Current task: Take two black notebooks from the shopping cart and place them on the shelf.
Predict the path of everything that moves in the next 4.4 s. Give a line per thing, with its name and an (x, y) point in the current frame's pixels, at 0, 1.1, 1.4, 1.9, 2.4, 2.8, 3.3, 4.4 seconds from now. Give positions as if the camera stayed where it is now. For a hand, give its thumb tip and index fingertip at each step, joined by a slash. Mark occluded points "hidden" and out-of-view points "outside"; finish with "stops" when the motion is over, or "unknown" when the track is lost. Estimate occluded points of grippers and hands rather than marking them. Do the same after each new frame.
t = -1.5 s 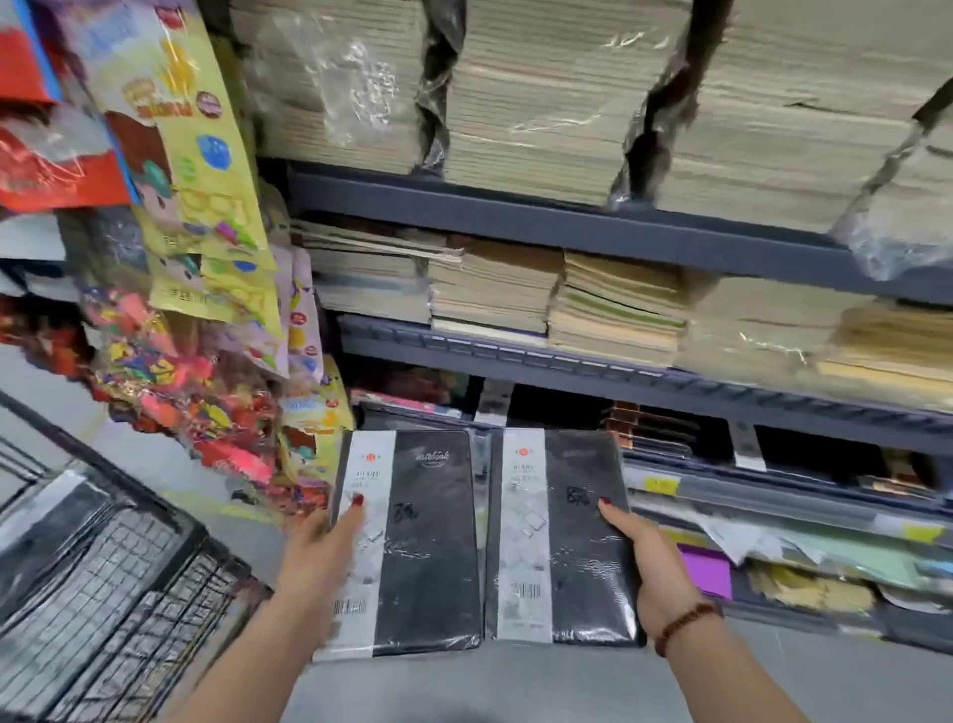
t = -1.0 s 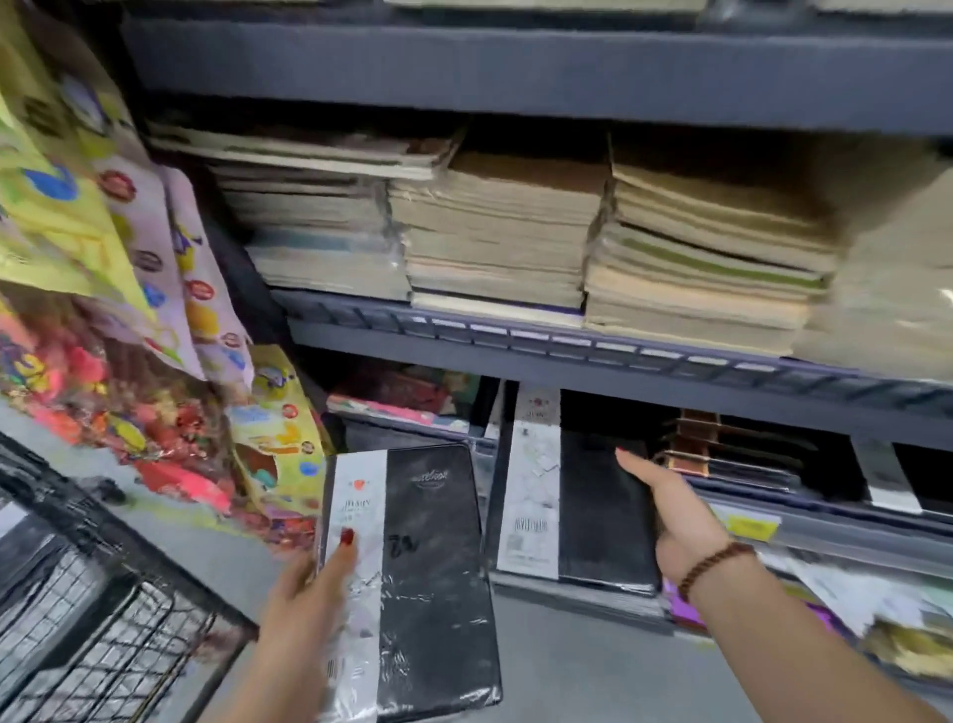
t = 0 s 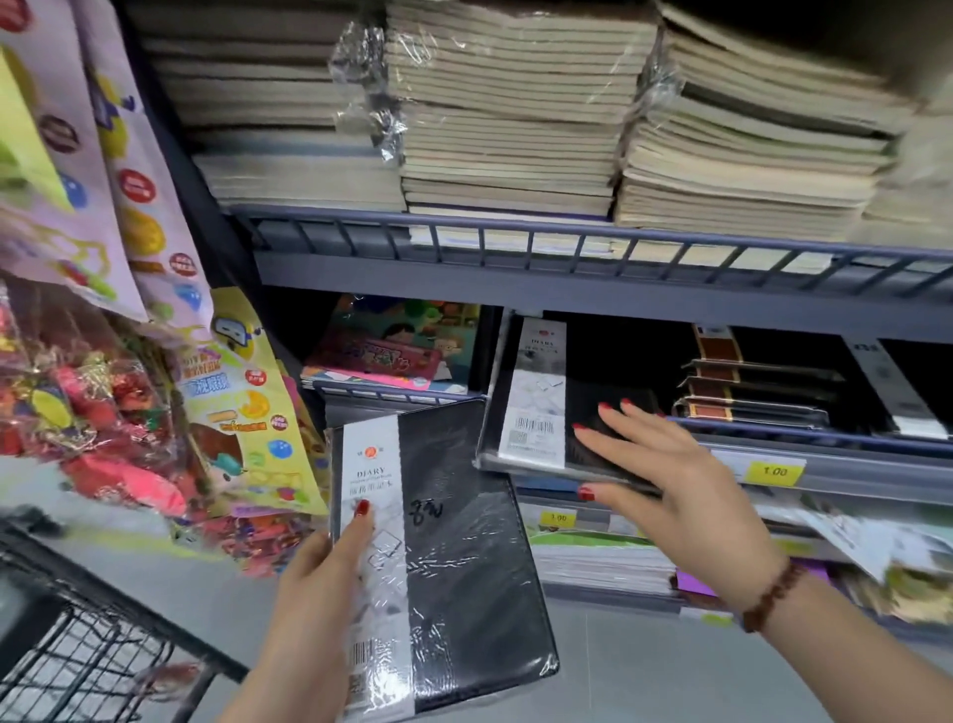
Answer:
black notebook with white band: (573, 402) (575, 352) (576, 352) hidden hidden hidden hidden hidden
black notebook with white band: (438, 555) (418, 551) (437, 497) (531, 425) (570, 353) (579, 348) (577, 351) hidden
left hand: (383, 497)/(361, 531) (358, 492)/(348, 522) (380, 440)/(380, 471) (487, 486)/(460, 413) (535, 395)/(509, 354) (559, 377)/(535, 314) (539, 383)/(514, 310) unknown
right hand: (587, 490)/(573, 421) (574, 411)/(560, 365) (508, 490)/(511, 445) (580, 437)/(594, 410) (575, 397)/(632, 330) (590, 373)/(641, 316) (585, 383)/(634, 328) unknown

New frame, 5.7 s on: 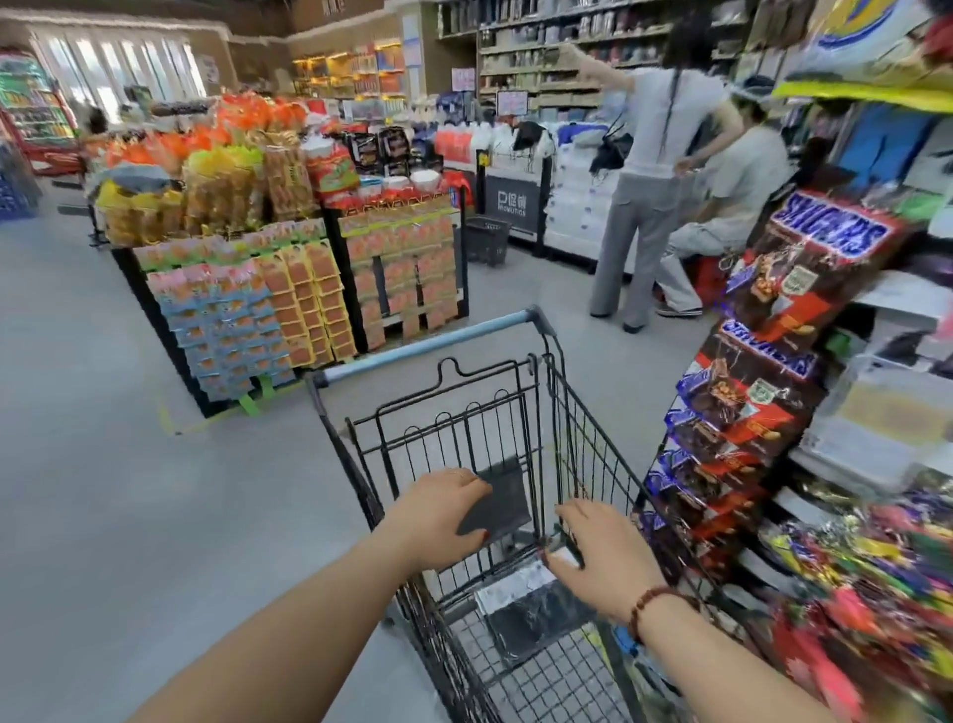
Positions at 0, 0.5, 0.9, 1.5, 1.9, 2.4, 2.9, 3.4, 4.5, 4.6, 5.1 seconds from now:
black notebook with white band: (536, 608) (536, 608) (536, 608) (548, 605) (555, 625) (604, 709) (594, 718) (596, 703) outside outside hidden
black notebook with white band: hidden hidden hidden hidden (529, 565) (544, 599) (541, 617) (544, 613) (682, 610) (726, 664) outside
left hand: (488, 524)/(494, 477) (502, 518)/(512, 492) (520, 556)/(527, 528) (516, 596)/(518, 573) (536, 599)/(528, 596) (521, 587)/(523, 564) (532, 591)/(524, 584) (530, 581)/(528, 573) (672, 533)/(686, 540) (713, 570)/(729, 574) outside
right hand: (540, 548)/(549, 499) (550, 537)/(568, 522) (557, 579)/(579, 566) (548, 628)/(566, 632) (566, 612)/(573, 636) (633, 708)/(624, 715) (623, 716)/(622, 717) (630, 685)/(627, 706) outside outside unknown

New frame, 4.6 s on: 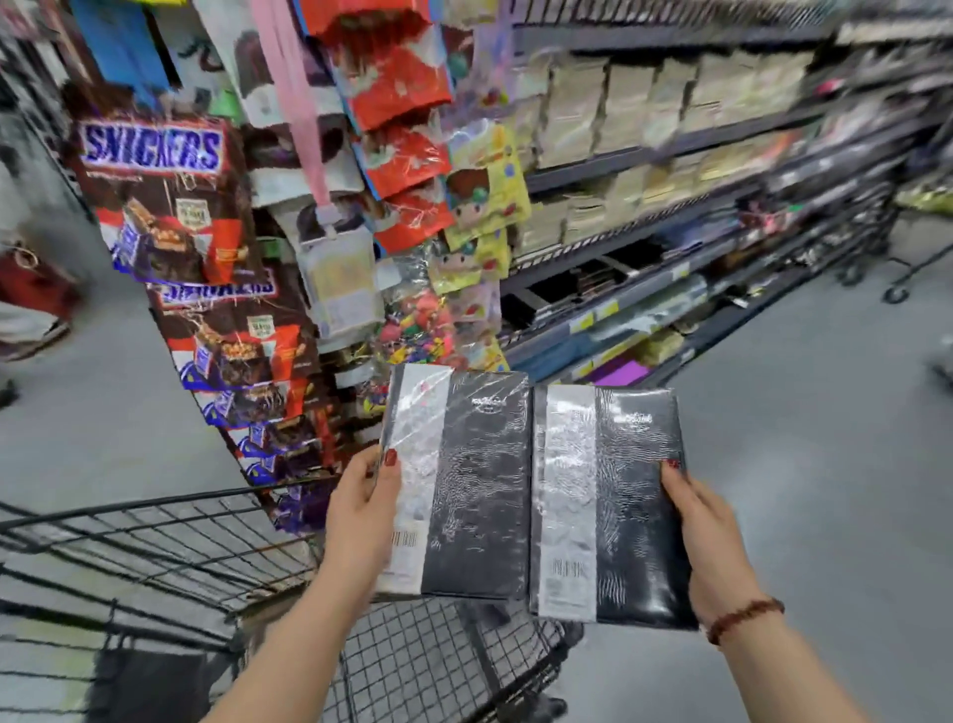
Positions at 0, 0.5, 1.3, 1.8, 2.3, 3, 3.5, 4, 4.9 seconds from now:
black notebook with white band: (610, 504) (835, 464) (772, 341) (699, 305) (650, 304) (585, 303) (568, 295) (557, 290) (578, 276)
black notebook with white band: (454, 483) (687, 441) (674, 343) (642, 312) (610, 323) (555, 341) (545, 339) (537, 335) (551, 316)
left hand: (393, 455)/(397, 445) (633, 414)/(623, 406) (633, 332)/(633, 331) (611, 308)/(603, 309) (585, 324)/(576, 330) (531, 346)/(533, 345) (524, 341)/(519, 345) (516, 336)/(515, 340) (522, 311)/(525, 313)
right hand: (654, 465)/(637, 471) (883, 425)/(852, 437) (791, 313)/(784, 323) (704, 278)/(694, 286) (647, 280)/(640, 293) (584, 290)/(580, 291) (582, 303)/(555, 283) (567, 300)/(554, 293) (585, 295)/(570, 286)

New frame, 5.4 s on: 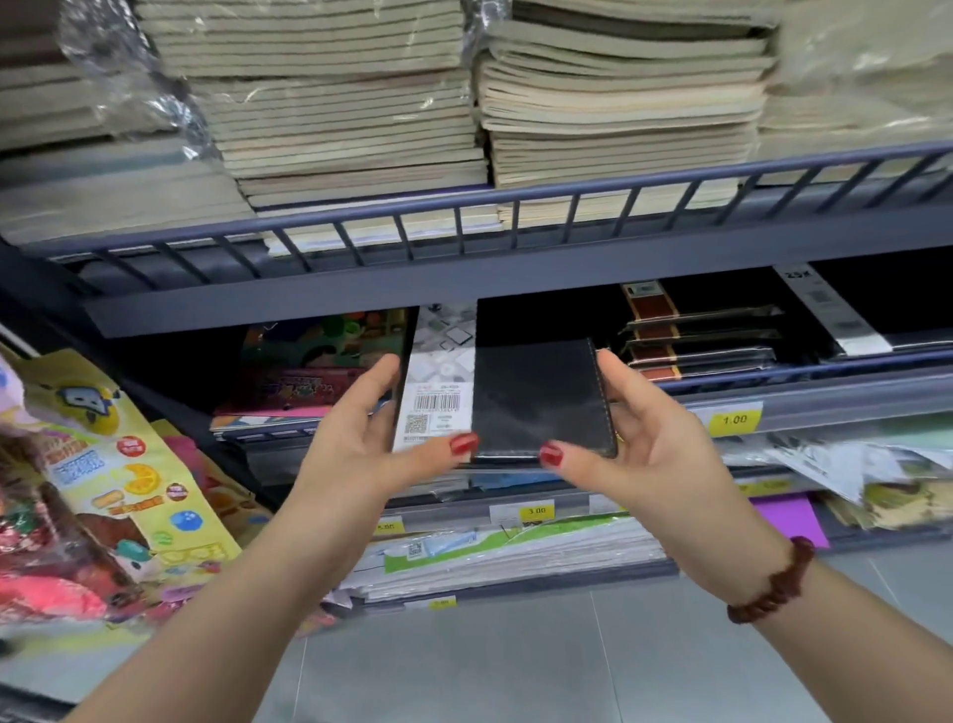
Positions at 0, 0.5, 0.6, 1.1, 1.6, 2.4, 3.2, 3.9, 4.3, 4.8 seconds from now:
black notebook with white band: (503, 376) (514, 318) (513, 319) (515, 322) (496, 321) (498, 326) (499, 334) stops
left hand: (474, 461)/(420, 360) (504, 342)/(442, 315) (496, 340)/(441, 299) (486, 360)/(437, 296) (442, 332)/(413, 307) (451, 361)/(406, 303) (393, 407)/(372, 356) (769, 420)/(689, 321) (703, 390)/(621, 311) (674, 373)/(619, 349)
right hand: (545, 467)/(571, 350) (548, 332)/(578, 279) (552, 323)/(575, 272) (523, 374)/(581, 297) (517, 370)/(569, 271) (553, 345)/(588, 294) (625, 422)/(645, 349) (879, 391)/(861, 303) (766, 369)/(781, 285) (724, 357)/(742, 317)

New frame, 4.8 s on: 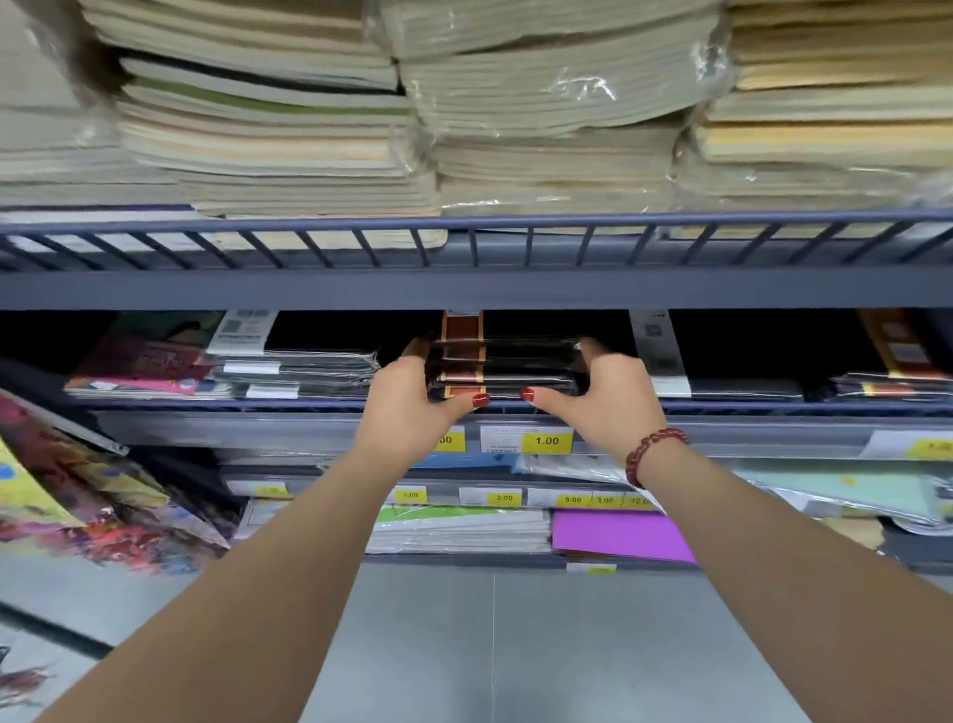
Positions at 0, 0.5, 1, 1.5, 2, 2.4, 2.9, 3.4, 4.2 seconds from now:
left hand: (481, 390)/(445, 360) (476, 394)/(433, 363) (478, 389)/(427, 310) (466, 383)/(438, 343) (462, 383)/(439, 343) (695, 415)/(666, 339) (690, 392)/(623, 363) (701, 380)/(637, 334) (861, 400)/(811, 353)
right hand: (526, 382)/(571, 342) (524, 388)/(570, 355) (526, 389)/(594, 311) (531, 389)/(570, 361) (596, 394)/(607, 329) (774, 406)/(775, 332) (740, 401)/(758, 334) (813, 408)/(790, 359) (916, 392)/(928, 333)

